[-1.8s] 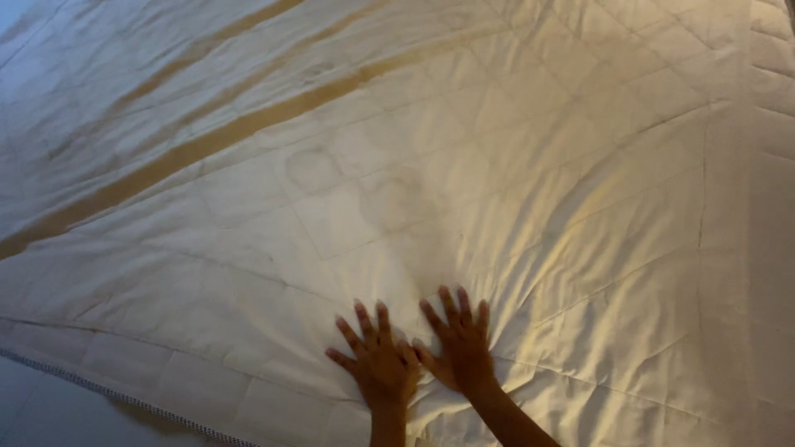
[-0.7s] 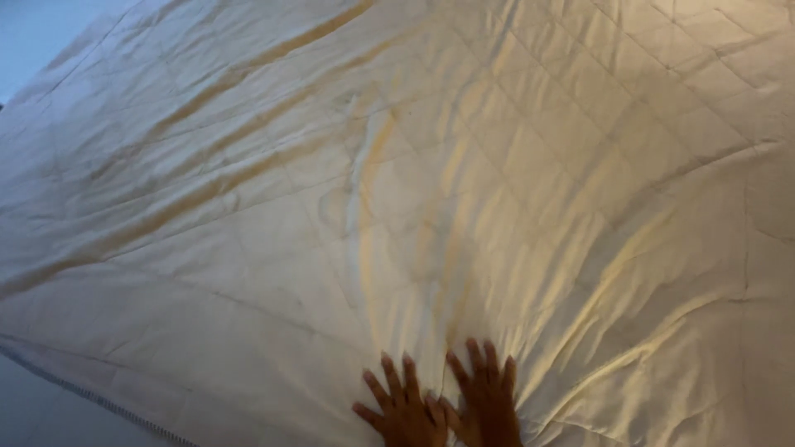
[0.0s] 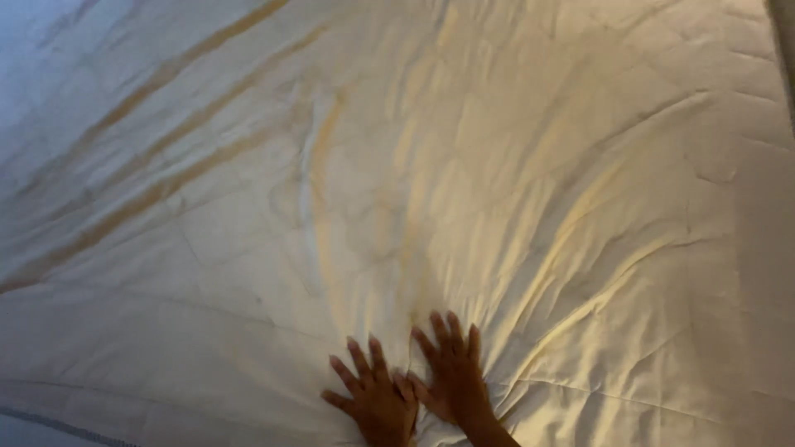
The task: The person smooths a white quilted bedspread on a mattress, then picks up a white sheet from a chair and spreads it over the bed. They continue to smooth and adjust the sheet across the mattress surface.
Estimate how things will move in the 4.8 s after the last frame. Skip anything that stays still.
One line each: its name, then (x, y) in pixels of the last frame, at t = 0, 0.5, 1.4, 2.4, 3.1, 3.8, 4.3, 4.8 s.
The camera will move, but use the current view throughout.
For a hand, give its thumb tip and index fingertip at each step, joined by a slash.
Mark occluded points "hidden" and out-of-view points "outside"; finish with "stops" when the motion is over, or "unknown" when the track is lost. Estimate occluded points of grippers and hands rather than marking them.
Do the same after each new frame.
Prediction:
white quilted bedspread: (366, 155) (383, 149) (414, 143) (451, 94) (350, 104) (251, 32) stops
left hand: (398, 371)/(371, 340) (420, 377)/(387, 349) (603, 411)/(578, 360) (672, 395)/(678, 358) unknown
right hand: (408, 374)/(419, 327) (497, 384)/(498, 346) (580, 363)/(590, 320) (683, 347)/(692, 310) (619, 355)/(636, 326) unknown

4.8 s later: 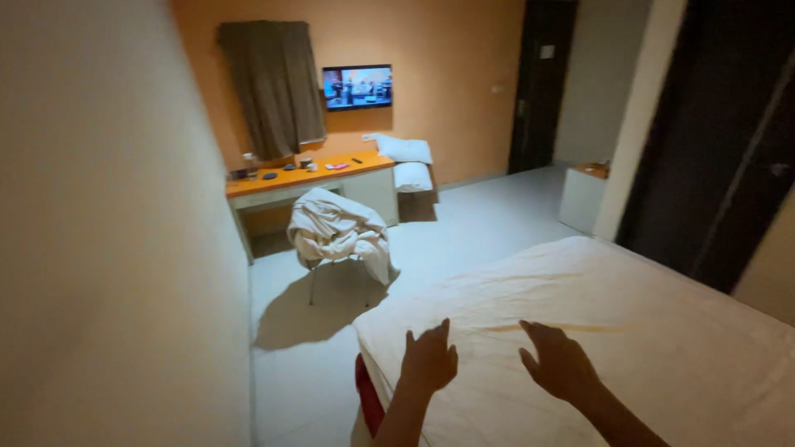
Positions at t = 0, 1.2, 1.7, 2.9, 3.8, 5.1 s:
left hand: (452, 349)/(443, 319) (384, 297)/(380, 270) (380, 283)/(377, 260) (351, 241)/(346, 223) (336, 216)/(335, 201) (321, 185)/(319, 175)
right hand: (521, 352)/(523, 319) (425, 284)/(429, 257) (415, 265)/(418, 240) (371, 220)/(374, 202) (349, 203)/(354, 188) (335, 173)/(337, 160)

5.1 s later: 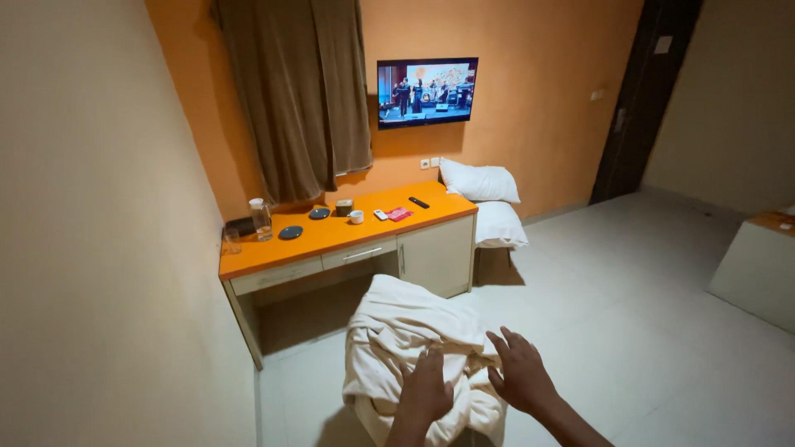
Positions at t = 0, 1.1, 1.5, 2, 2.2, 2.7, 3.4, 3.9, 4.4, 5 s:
white sheet: (420, 350) (420, 350) (420, 350) (420, 350) (420, 350) (420, 350) (420, 350) (420, 350) (432, 345) (436, 357)
left hand: (447, 388)/(436, 353) (399, 304)/(392, 281) (391, 286)/(380, 268) (377, 269)/(370, 253) (374, 267)/(369, 252) (376, 263)/(368, 251) (391, 306)/(378, 296) (397, 318)/(378, 299) (387, 316)/(379, 298) (397, 342)/(397, 332)
right hand: (490, 373)/(490, 334) (441, 285)/(439, 257) (430, 269)/(427, 246) (418, 256)/(416, 236) (419, 256)/(418, 237) (417, 251)/(415, 234) (409, 290)/(407, 276) (415, 306)/(406, 293) (409, 311)/(403, 301) (431, 345)/(422, 337)

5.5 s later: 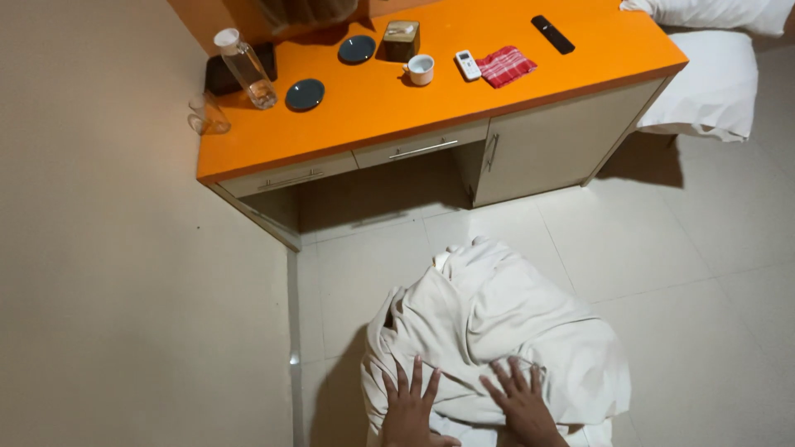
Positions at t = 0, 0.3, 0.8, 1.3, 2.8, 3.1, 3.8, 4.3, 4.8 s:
white sheet: (478, 341) (476, 346) (478, 348) (470, 352) (449, 381) (449, 385) (449, 395) (448, 391) (446, 404)
left hand: (457, 442)/(435, 369) (431, 411)/(438, 371) (430, 408)/(439, 386) (432, 432)/(440, 411) outside/(460, 437) outside/(466, 437) outside/(483, 445) outside/(486, 443) outside
right hand: (502, 409)/(482, 372) (500, 393)/(482, 365) (510, 419)/(486, 387) (516, 442)/(488, 406) (524, 406)/(492, 384) (523, 394)/(488, 378) (536, 406)/(503, 401) (531, 402)/(504, 400) (527, 394)/(498, 398)

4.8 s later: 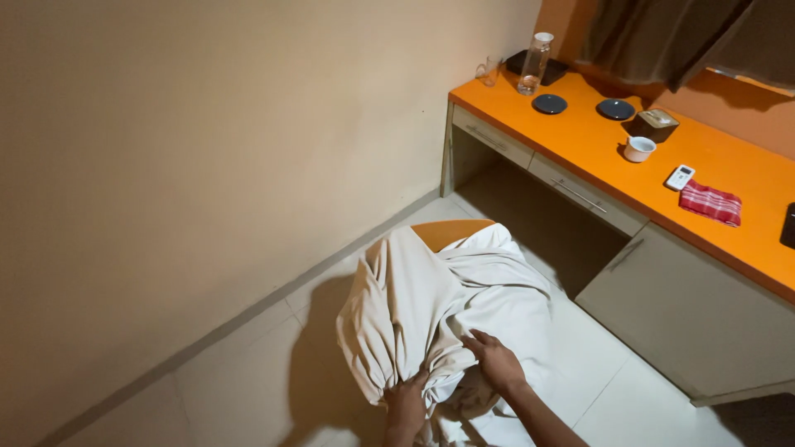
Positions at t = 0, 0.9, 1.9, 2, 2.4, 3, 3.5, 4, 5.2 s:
white sheet: (432, 323) (434, 314) (380, 296) (362, 290) (168, 429) outside outside outside outside
left hand: (417, 390)/(427, 371) (399, 390)/(408, 372) (273, 424)/(272, 400) (233, 437)/(226, 412) outside unknown
right hand: (478, 354)/(463, 335) (461, 348)/(438, 331) (305, 349)/(279, 343) (261, 355)/(230, 352) outside unknown

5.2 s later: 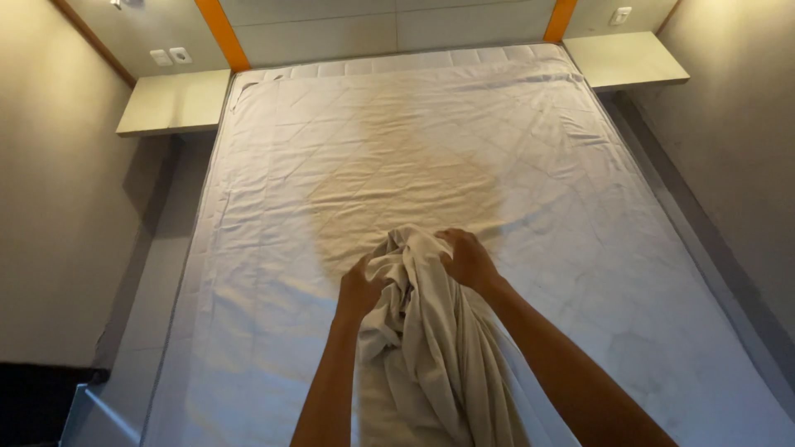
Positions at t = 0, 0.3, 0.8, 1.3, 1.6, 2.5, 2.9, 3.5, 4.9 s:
white sheet: (429, 341) (439, 374) (461, 365) (468, 353) (468, 353) (468, 353) (468, 353) (488, 346) (504, 358)
left hand: (387, 273)/(371, 250) (398, 317)/(386, 290) (491, 352)/(480, 313) (598, 446)/(596, 392) outside/(609, 413) outside outside outside outside
right hand: (442, 254)/(439, 232) (473, 302)/(468, 278) (610, 378)/(616, 342) outside outside outside outside outside outside

